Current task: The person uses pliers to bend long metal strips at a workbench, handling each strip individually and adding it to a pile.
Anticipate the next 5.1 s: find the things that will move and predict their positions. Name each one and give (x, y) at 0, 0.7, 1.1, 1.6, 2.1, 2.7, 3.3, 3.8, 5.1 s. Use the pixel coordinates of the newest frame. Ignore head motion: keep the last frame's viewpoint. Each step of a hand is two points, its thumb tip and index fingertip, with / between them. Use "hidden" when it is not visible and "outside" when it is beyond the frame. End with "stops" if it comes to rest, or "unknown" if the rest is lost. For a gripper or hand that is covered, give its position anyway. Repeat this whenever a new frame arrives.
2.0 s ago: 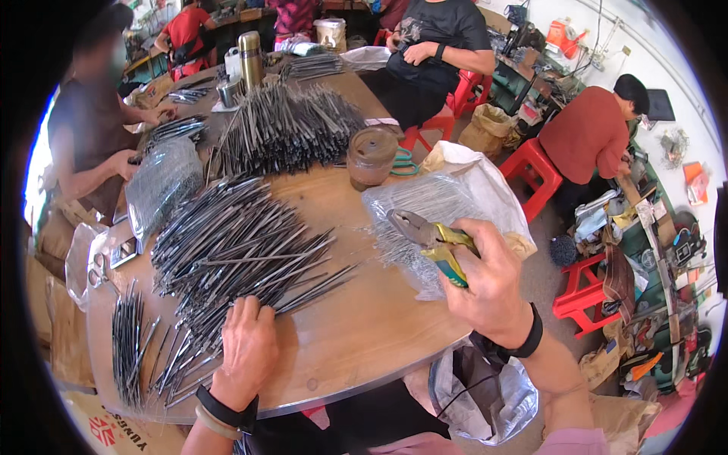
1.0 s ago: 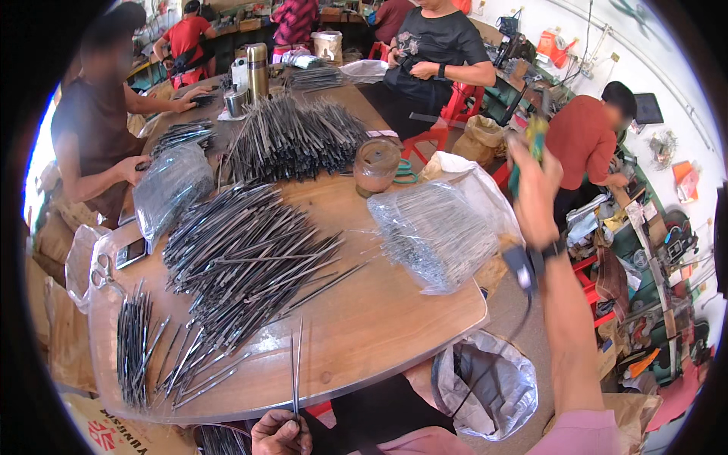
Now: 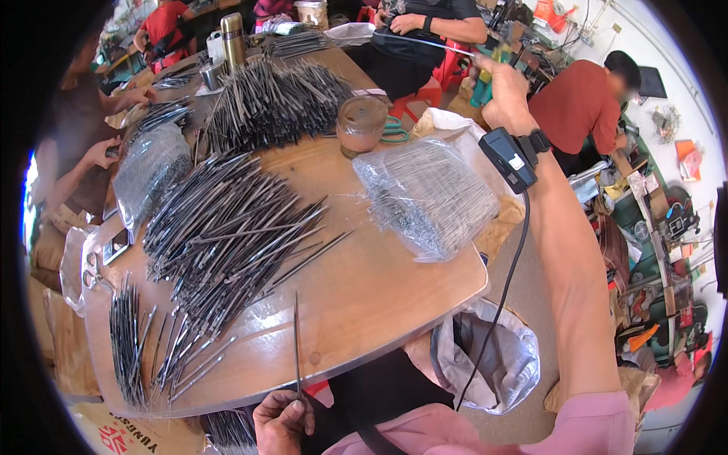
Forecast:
yellow-green pliers: (491, 68) (408, 257) (459, 270) (437, 291) (409, 331) (383, 367) (358, 370) (348, 382) (363, 397)
hinged metal strip: (297, 350) (220, 380) (247, 363) (256, 359) (277, 375) (311, 366) (316, 365) (316, 369) (363, 408)
thin wire: (423, 42) (304, 323) (357, 362) (361, 366) (357, 386) (363, 396) (350, 401) (349, 408) hidden
left hand: (301, 404)/(304, 400) (250, 430)/(245, 393) (315, 410)/(311, 395) (328, 409)/(324, 402) (331, 418)/(327, 414) (343, 416)/(342, 410) (347, 422)/(345, 417) (329, 429)/(335, 410) (319, 403)/(320, 401)
right hand: (477, 62)/(473, 73) (396, 294)/(384, 291) (444, 314)/(433, 306) (414, 339)/(413, 326) (399, 363)/(392, 348) (387, 387)/(377, 371) (389, 382)/(378, 366) (389, 387)/(376, 374) (380, 419)/(367, 395)

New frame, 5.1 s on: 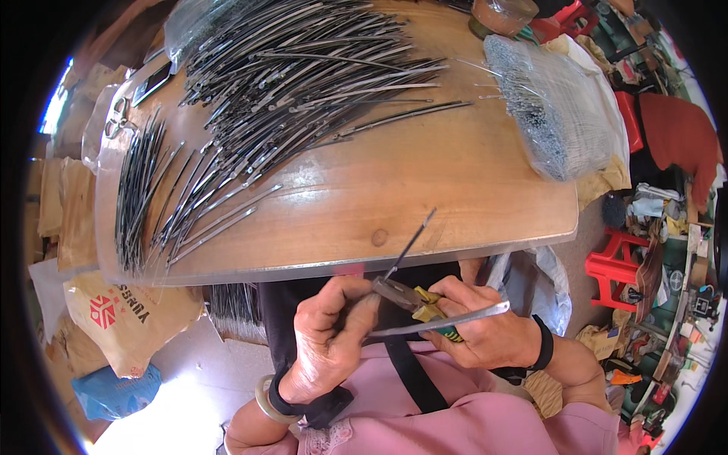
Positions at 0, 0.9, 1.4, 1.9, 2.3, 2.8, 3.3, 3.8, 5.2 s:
yellow-green pliers: (421, 306) (555, 172) (458, 82) (597, 137) (621, 212) (588, 222) (464, 270) (413, 279) (422, 265)
hinged metal strip: (432, 324) (178, 234) (225, 213) hidden hidden hidden hidden hidden hidden
hinged metal strip: (404, 116) (404, 116) (404, 116) (416, 132) (422, 127) (308, 245) (360, 236) (382, 241) (295, 314)
thin wire: hidden hidden hidden hidden (526, 192) (459, 295) (420, 301) (383, 328) hidden
left hand: (373, 300)/(375, 298) (189, 244)/(193, 243) (277, 229)/(278, 210) (352, 151)/(354, 141) (349, 158)/(345, 159) (381, 319)/(387, 299) (395, 329)/(394, 326) (359, 326)/(381, 293) (272, 290)/(274, 288)
right hand: (430, 340)/(428, 306) (522, 220)/(529, 197) (503, 114)/(497, 95) (590, 165)/(606, 145) (580, 231)/(586, 218) (563, 273)/(544, 257) (483, 288)/(485, 266) (455, 292)/(446, 277) (439, 312)/(426, 262)

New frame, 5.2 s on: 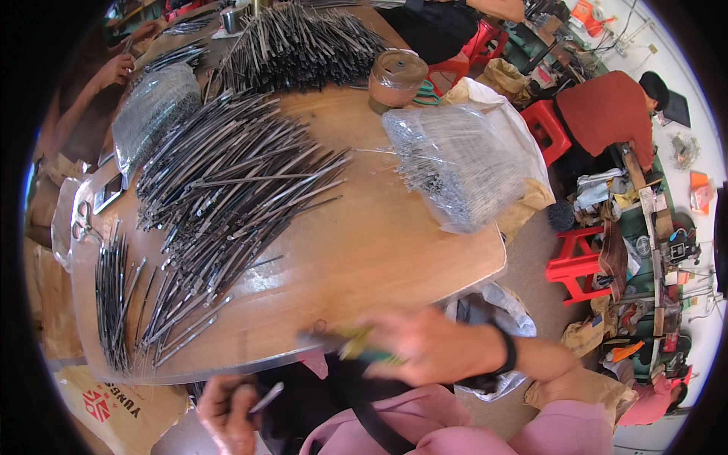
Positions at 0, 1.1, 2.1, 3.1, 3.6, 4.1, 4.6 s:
yellow-green pliers: (350, 344) (459, 262) (421, 291) (462, 267) (492, 267) (349, 332) (353, 359)
hinged metal strip: hidden hidden hidden (272, 297) (246, 326) (311, 319) (349, 329)
thin wire: hidden (396, 320) (347, 363) (371, 348) (380, 350) (349, 366) (341, 400)
left hand: (239, 384)/(241, 382) (385, 344)/(383, 308) (212, 241)/(213, 234) (310, 372)/(309, 334) (330, 381)/(328, 372) (343, 395)/(339, 394) (334, 387)/(341, 365)
right hand: (376, 377)/(354, 340) (414, 314)/(417, 306) (405, 330)/(402, 323) (442, 311)/(435, 301) (452, 323)/(456, 307) (393, 348)/(383, 327) (397, 368)/(379, 354)

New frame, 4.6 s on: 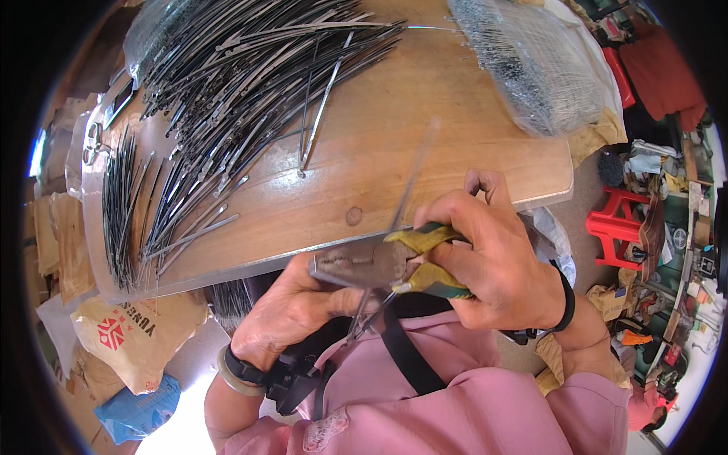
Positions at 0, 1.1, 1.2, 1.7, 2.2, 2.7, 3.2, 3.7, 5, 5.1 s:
yellow-green pliers: (398, 263) (423, 276) (413, 279) (385, 16) outside (172, 204) (446, 216) (442, 195) (522, 149) (474, 173)
hinged metal strip: (398, 222) (437, 305) (415, 303) (199, 226) (201, 214) hidden hidden hidden hidden hidden
hinged metal strip: (324, 102) (324, 102) (324, 102) (324, 102) (324, 102) (324, 102) (324, 102) (324, 102) (250, 199) (331, 185)
thin wire: hidden hidden hidden hidden hidden hidden (353, 285) (384, 252) (402, 256) (388, 261)
left hand: (366, 297)/(379, 269) (360, 284)/(366, 278) (352, 287)/(357, 282) (160, 244)/(151, 226) (221, 245)/(222, 226) (302, 218)/(270, 164) (333, 287)/(340, 267) (362, 274)/(359, 219) (337, 296)/(344, 280) (347, 293)/(356, 281)
right hand: (450, 282)/(434, 260) (440, 313)/(430, 276) (431, 312)/(428, 282) (430, 46)/(427, 31) (412, 24)/(410, 13) (273, 249)/(273, 189) (378, 313)/(383, 282) (418, 250)/(425, 239) (467, 232)/(480, 208) (436, 248)/(444, 229)

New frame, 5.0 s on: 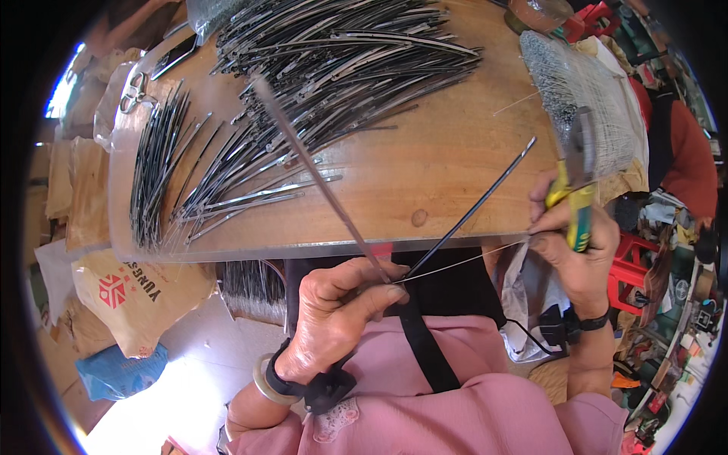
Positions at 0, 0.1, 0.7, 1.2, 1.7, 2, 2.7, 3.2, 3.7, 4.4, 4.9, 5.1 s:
yellow-green pliers: (576, 188) (534, 199) (451, 217) (424, 251) (486, 251) (445, 278) (493, 180) (499, 171) (495, 174) (491, 111) (616, 192) (614, 196)
hinged metal strip: (322, 182) (402, 186) (420, 200) (418, 207) (408, 259) (458, 286) (170, 181) (185, 154) hidden hidden hidden hidden
hinged metal strip: hidden hidden hidden hidden hidden hidden hidden hidden hidden hidden (304, 216) (325, 172)
thin wire: (464, 260) (447, 263) (425, 259) (372, 314) hidden hidden hidden hidden hidden hidden hidden hidden
thin wire: hidden hidden hidden hidden hidden hidden hidden hidden hidden hidden (531, 179) (517, 195)
small bunch of wired metal strips: (233, 193) (233, 193) (233, 193) (233, 193) (233, 193) (233, 193) (233, 193) (239, 183) (200, 169) (195, 174) stops
left hand: (393, 290)/(401, 276) (399, 289)/(409, 278) (397, 289)/(403, 292) (387, 283)/(404, 266) (389, 267)/(396, 271) (391, 272)/(393, 269) (151, 218)/(156, 216) (246, 223)/(226, 168) (193, 208)/(179, 178) (253, 164)/(252, 160) (306, 317)/(301, 284) (342, 293)/(365, 233)
right hand: (524, 247)/(534, 230) (493, 258)/(501, 243) (477, 245)/(474, 221) (471, 275)/(458, 252) (466, 292)/(472, 266) (449, 323)/(444, 282) (476, 215)/(489, 194) (499, 211)/(514, 184) (492, 214)/(509, 187) (527, 139)/(525, 122) (582, 204)/(580, 200) (596, 212)/(592, 207)

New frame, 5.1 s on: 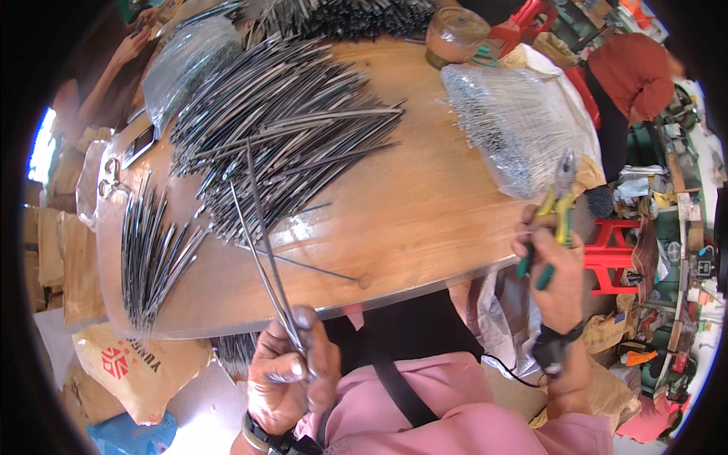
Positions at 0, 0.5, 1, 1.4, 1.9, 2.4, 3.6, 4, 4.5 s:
yellow-green pliers: (555, 210) (506, 220) (508, 220) (506, 220) (371, 288) (369, 325) (370, 310) (432, 143) (647, 139)
hinged metal strip: (264, 267) (266, 266) (270, 271) (280, 264) (312, 269) (355, 284) (273, 304) (224, 262) (245, 264)
dark metal strip: (298, 263) (298, 263) (298, 263) (298, 263) (298, 263) (298, 263) (298, 263) (298, 263) (284, 212)
thin wire: (447, 241) (405, 299) (409, 298) (396, 297) (371, 324) (361, 362) hidden hidden hidden
left hand: (293, 360)/(306, 309) (339, 322)/(340, 311) (347, 334)/(347, 326) (344, 333)/(344, 324) (356, 350)/(356, 346) (360, 342)/(365, 322) (266, 337)/(266, 333) (226, 293)/(217, 267) (224, 233)/(227, 221)
right hand: (539, 232)/(535, 227) (496, 262)/(486, 252) (485, 273)/(482, 256) (461, 271)/(465, 260) (414, 299)/(403, 284) (419, 328)/(406, 317) (397, 333)/(392, 305) (468, 163)/(463, 150) (581, 167)/(579, 142)

